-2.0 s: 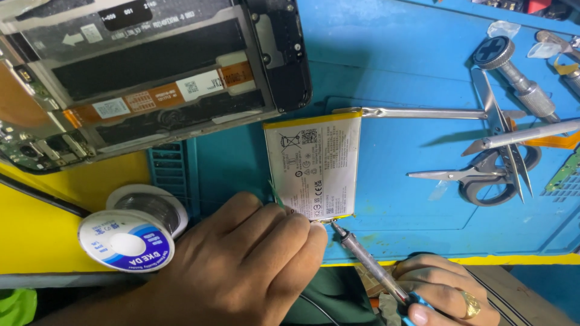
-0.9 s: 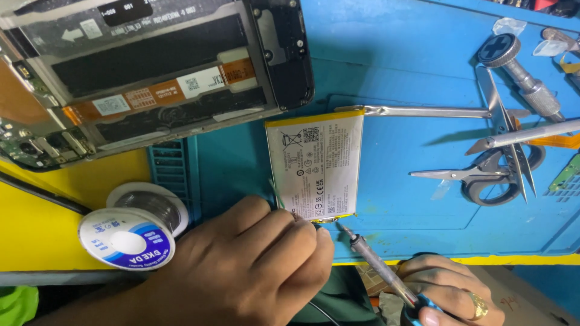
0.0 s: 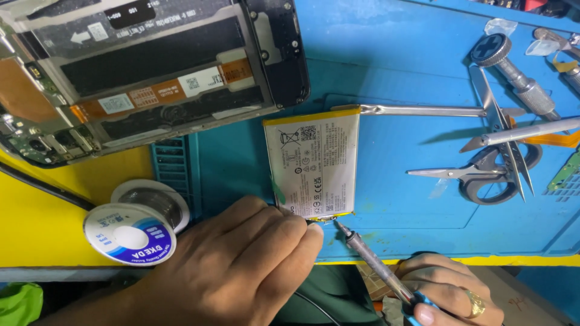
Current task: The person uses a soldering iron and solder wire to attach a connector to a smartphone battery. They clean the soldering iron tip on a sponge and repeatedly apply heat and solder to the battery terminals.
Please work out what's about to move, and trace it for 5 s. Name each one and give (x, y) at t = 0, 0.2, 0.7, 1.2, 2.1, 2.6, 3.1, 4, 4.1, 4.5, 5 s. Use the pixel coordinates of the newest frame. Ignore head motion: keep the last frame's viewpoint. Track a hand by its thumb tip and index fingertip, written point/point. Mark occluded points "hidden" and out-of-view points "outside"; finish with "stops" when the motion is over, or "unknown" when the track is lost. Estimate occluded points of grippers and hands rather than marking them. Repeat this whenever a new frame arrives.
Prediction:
soldering iron with blue handle: (397, 286) (394, 285) (390, 282) (388, 281) (387, 281) (394, 284) stops
left hand: (303, 244)/(304, 238) (300, 238)/(295, 243) (314, 218)/(286, 260) (317, 216)/(289, 256) (315, 214)/(292, 251) (291, 236)/(300, 234) (292, 258)/(316, 225) (305, 225)/(307, 226) (305, 226)/(306, 227) stops
right hand: (413, 305)/(412, 302) (410, 305)/(405, 299) (408, 305)/(401, 299) (405, 305)/(398, 296) (405, 303)/(399, 297) (411, 304)/(406, 298) (415, 306)/(408, 299) (412, 302)/(403, 294) stops

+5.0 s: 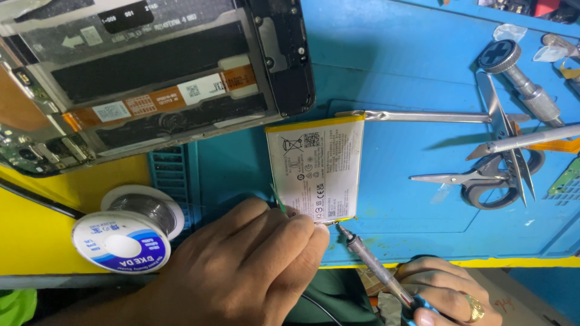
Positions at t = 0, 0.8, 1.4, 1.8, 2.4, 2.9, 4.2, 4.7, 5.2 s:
soldering iron with blue handle: (397, 289) (390, 288) (403, 292) (406, 293) (391, 289) (390, 289) (388, 288) (406, 297) (440, 258)
left hand: (312, 232)/(307, 239) (312, 235)/(305, 242) (331, 243)/(314, 243) (335, 244)/(321, 243) (308, 249)/(296, 253) (306, 241)/(312, 238) (310, 235)/(314, 235) (306, 254)/(314, 239) outside
right hand: (414, 310)/(405, 299) (408, 312)/(402, 304) (420, 313)/(410, 305) (426, 320)/(415, 308) (407, 311)/(401, 303) (407, 311)/(399, 300) (405, 312)/(404, 304) outside/(424, 304) (409, 256)/(394, 244)

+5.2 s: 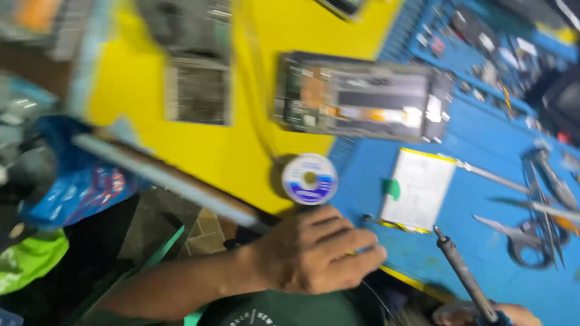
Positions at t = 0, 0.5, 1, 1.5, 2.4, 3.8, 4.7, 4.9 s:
soldering iron with blue handle: (480, 303) (266, 195) (214, 194) outside (472, 296) (491, 310) (448, 301) (446, 305)
solder wire spool with blue and white label: (309, 178) (309, 178) (309, 178) (309, 178) (323, 176) (301, 191) stops
left hand: (375, 263)/(382, 253) (277, 276)/(283, 273) (276, 271)/(280, 274) (387, 259)/(362, 263) (342, 197)/(368, 180) (419, 259)/(419, 238) (421, 214)/(411, 220) (420, 215)/(411, 220)
right hand: (452, 295)/(439, 285) (224, 174)/(221, 155) (167, 186)/(184, 152) outside (474, 325)/(465, 297) outside/(502, 312) (460, 312)/(455, 308) (458, 313)/(452, 309)

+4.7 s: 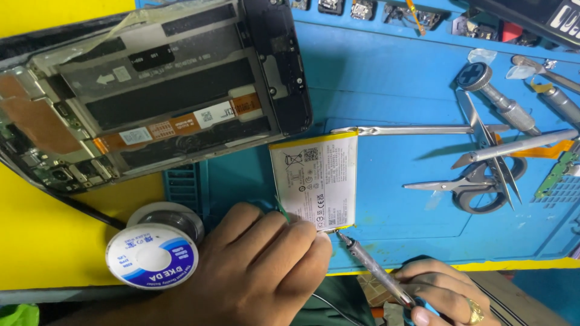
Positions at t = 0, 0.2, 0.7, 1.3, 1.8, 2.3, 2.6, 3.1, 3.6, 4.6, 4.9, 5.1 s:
soldering iron with blue handle: (397, 290) (397, 290) (396, 290) (398, 292) (390, 291) (390, 290) (389, 290) (406, 297) (411, 300) (391, 292) stops
left hand: (316, 242)/(308, 251) (318, 239)/(308, 251) (317, 237)/(309, 248) (319, 237)/(310, 248) (316, 241)/(306, 251) (308, 237)/(304, 249) (310, 236)/(306, 249) (317, 246)/(315, 251) (329, 244)/(327, 247) (318, 255)/(314, 251) (320, 255)/(313, 247) (315, 242)/(318, 242)
right hand: (411, 306)/(407, 293) (411, 302)/(405, 291) (410, 304)/(409, 296) (413, 306)/(408, 297) (406, 310)/(396, 298) (406, 310)/(399, 296) (406, 311)/(399, 301) (424, 303)/(407, 291) (430, 312)/(415, 291) (409, 312)/(402, 300) (407, 311)/(402, 301) (407, 311)/(403, 304)

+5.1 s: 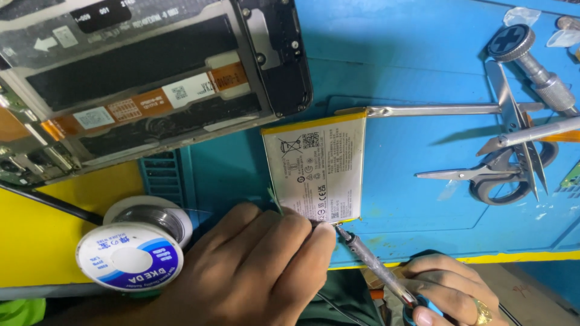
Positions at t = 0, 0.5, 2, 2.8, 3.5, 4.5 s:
left hand: (316, 240)/(320, 240) (308, 243)/(308, 262) (314, 236)/(313, 242) (311, 232)/(314, 242) (309, 239)/(316, 241) (302, 237)/(314, 244)
right hand: (416, 309)/(411, 302) (413, 305)/(407, 299) (415, 303)/(407, 290) (414, 304)/(409, 292) (417, 306)/(406, 297) (421, 306)/(409, 298)

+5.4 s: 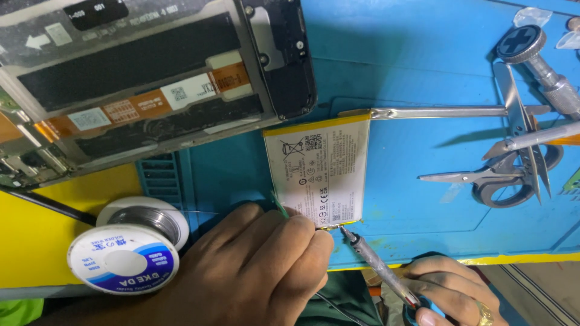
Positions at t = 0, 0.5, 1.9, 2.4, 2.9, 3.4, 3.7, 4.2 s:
left hand: (310, 249)/(316, 249) (311, 249)/(318, 252) (331, 253)/(328, 255) (331, 253)/(328, 247) (328, 240)/(325, 249) stops
right hand: (422, 308)/(411, 299) (419, 315)/(410, 305) (434, 305)/(414, 294) (424, 313)/(417, 300) stops

